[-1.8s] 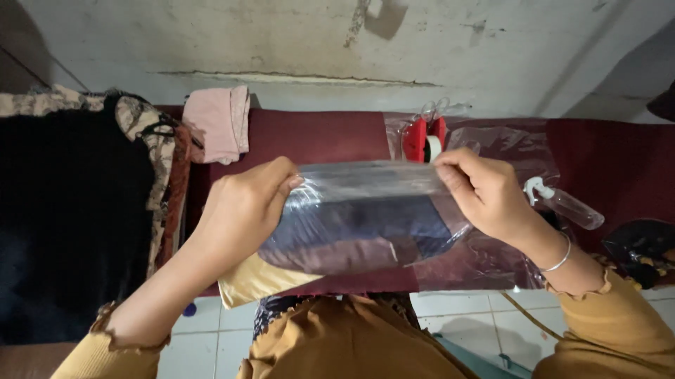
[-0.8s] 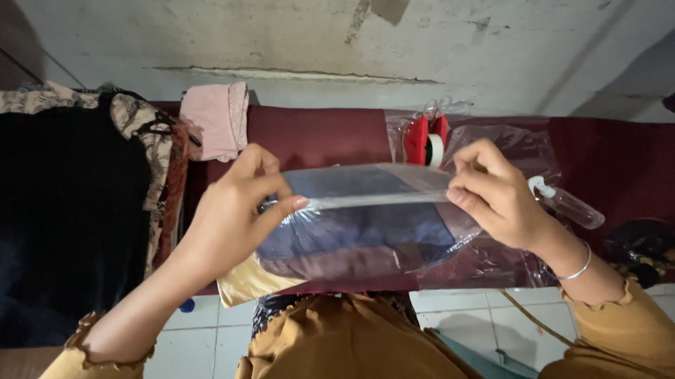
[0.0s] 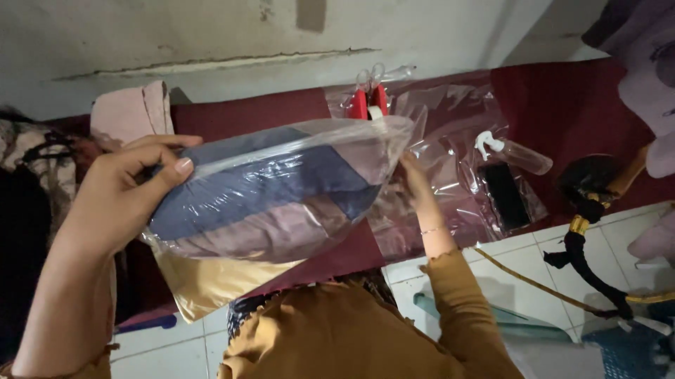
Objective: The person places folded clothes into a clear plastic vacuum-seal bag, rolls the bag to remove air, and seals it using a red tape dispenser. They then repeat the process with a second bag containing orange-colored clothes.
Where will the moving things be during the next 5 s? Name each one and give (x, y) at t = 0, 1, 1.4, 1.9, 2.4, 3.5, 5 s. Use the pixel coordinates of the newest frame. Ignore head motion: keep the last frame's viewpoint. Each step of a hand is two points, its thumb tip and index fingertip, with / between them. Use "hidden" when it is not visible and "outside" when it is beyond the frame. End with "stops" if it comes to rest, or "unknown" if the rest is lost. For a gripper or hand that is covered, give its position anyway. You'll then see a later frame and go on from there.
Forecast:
clear plastic bag of folded blue and mauve clothes: (276, 189) (287, 205) (278, 225) (275, 221) (274, 215) (270, 219) (241, 223)
left hand: (189, 167)/(186, 183) (208, 188)/(204, 191) (204, 208)/(187, 207) (200, 207)/(194, 205) (201, 192)/(193, 188) (197, 191)/(185, 199) (358, 232)/(363, 196)
right hand: (402, 154)/(393, 150) (448, 77)/(448, 71) (217, 226)/(85, 146) (222, 216)/(112, 133) (190, 196)/(108, 88) (352, 199)/(367, 188) (405, 153)/(392, 153)

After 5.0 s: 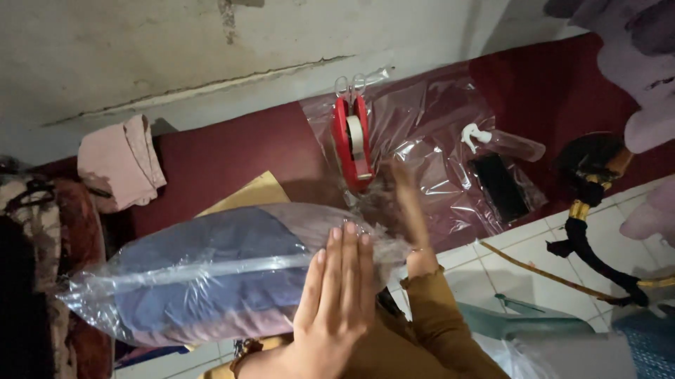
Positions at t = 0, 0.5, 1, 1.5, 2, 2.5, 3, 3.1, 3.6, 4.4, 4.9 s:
clear plastic bag of folded blue and mauve clothes: (232, 276) (235, 266) (229, 249) (242, 259) (263, 281) (267, 269) (247, 266) (240, 255) (252, 272) (244, 276) (255, 271)
left hand: (355, 267)/(356, 231) (364, 260)/(360, 220) (363, 246)/(361, 205) (378, 250)/(376, 210) (393, 288)/(383, 241) (383, 289)/(376, 250) (355, 319)/(368, 276) (341, 332)/(367, 289) (358, 352)/(372, 315) (363, 355)/(378, 322) (363, 354)/(385, 319)
right hand: (399, 162)/(386, 161) (367, 177)/(367, 174) (333, 222)/(335, 200) (390, 191)/(381, 183) (395, 142)/(385, 118) (334, 240)/(269, 150) (421, 150)/(419, 145) (408, 171)/(396, 174) (385, 175)/(382, 175) (327, 196)/(299, 130) (285, 262)/(227, 174)

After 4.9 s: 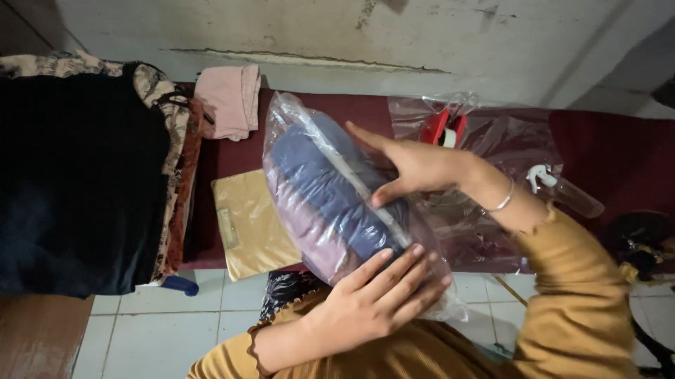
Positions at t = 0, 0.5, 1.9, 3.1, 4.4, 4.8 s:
clear plastic bag of folded blue and mauve clothes: (343, 200) (359, 195) (382, 124) (350, 108) (349, 112) (349, 114)
left hand: (411, 299)/(443, 272) (337, 270)/(290, 222) (388, 203)/(400, 183) (357, 190)/(370, 179) (349, 206)/(373, 180) (360, 204)/(368, 188)
right hand: (365, 206)/(345, 121) (383, 198)/(394, 146) (438, 243)/(436, 231) (380, 222)/(397, 207) (351, 215)/(359, 223) (357, 215)/(368, 220)

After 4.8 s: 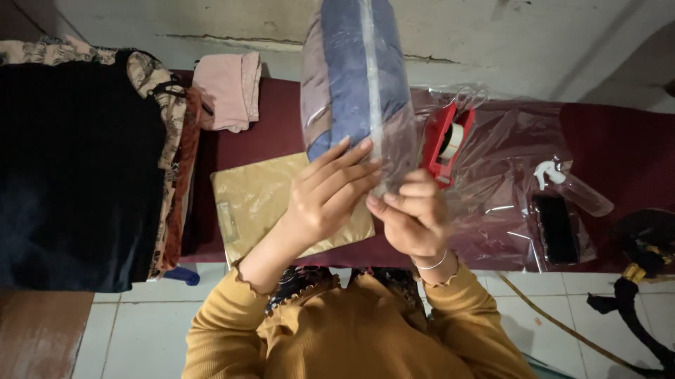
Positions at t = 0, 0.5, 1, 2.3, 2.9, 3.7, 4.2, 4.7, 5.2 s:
clear plastic bag of folded blue and mauve clothes: (356, 93) (359, 94) (364, 96) (354, 81) (359, 83) (366, 82) (366, 82) (361, 82) (362, 76)
left hand: (366, 187)/(375, 170) (363, 210)/(386, 177) (353, 202)/(382, 171) (352, 184)/(364, 165) (357, 178)/(374, 148) (384, 186)/(386, 161) (372, 183)/(384, 158) (357, 179)/(369, 156) (369, 160)/(372, 141)
right hand: (363, 198)/(374, 202) (367, 211)/(371, 215) (381, 203)/(380, 210) (376, 190)/(377, 158) (384, 165)/(390, 158) (395, 182)/(401, 190) (387, 179)/(400, 153) (390, 160)/(390, 145) (397, 145)/(396, 139)

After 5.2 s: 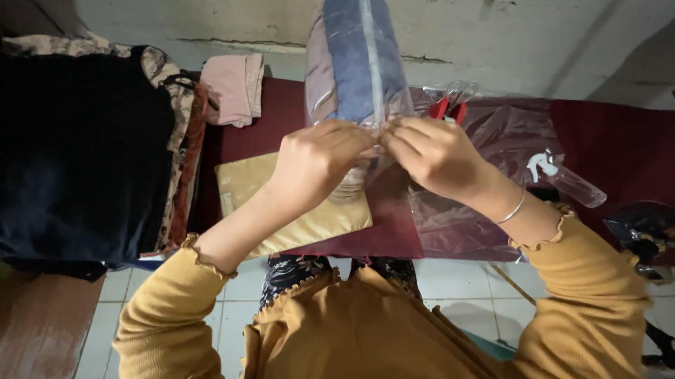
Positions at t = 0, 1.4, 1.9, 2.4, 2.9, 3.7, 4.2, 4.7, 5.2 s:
clear plastic bag of folded blue and mauve clothes: (356, 79) (338, 87) (347, 85) (348, 84) (346, 84) (348, 86) (351, 86) (348, 91) (350, 94)
left hand: (365, 156)/(368, 139) (355, 173)/(368, 150) (359, 137)/(356, 133) (371, 144)/(371, 139) (360, 179)/(345, 107) (371, 171)/(344, 118) (366, 166)/(336, 114) (361, 170)/(358, 132) (370, 166)/(365, 135)
right hand: (391, 142)/(389, 137) (376, 181)/(384, 163) (396, 160)/(381, 151) (389, 178)/(391, 168) (391, 181)/(382, 163) (374, 169)/(378, 158) (382, 197)/(411, 183) (371, 185)/(394, 160) (389, 169)/(397, 177)

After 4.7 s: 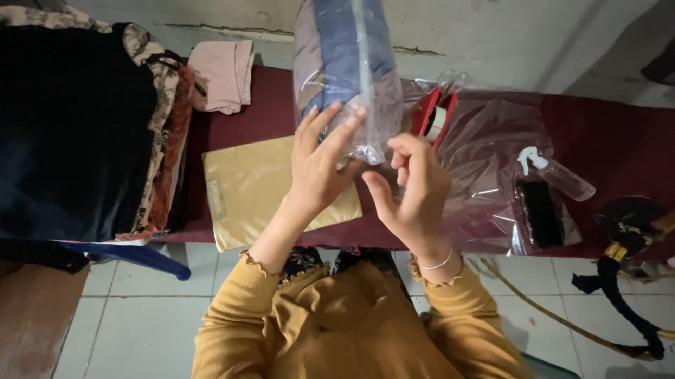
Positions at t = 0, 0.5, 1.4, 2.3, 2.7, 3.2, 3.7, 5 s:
left hand: (357, 158)/(355, 118) (366, 155)/(362, 121) (371, 143)/(386, 134) (384, 165)/(374, 134) (357, 162)/(366, 145) (355, 146)/(365, 124) (353, 147)/(359, 118) (365, 148)/(371, 116)
right hand: (367, 171)/(392, 147) (386, 157)/(393, 165) (376, 172)/(373, 186) (402, 140)/(404, 122) (378, 156)/(383, 132) (377, 133)/(376, 119) (375, 135)/(375, 123) (375, 151)/(379, 128)

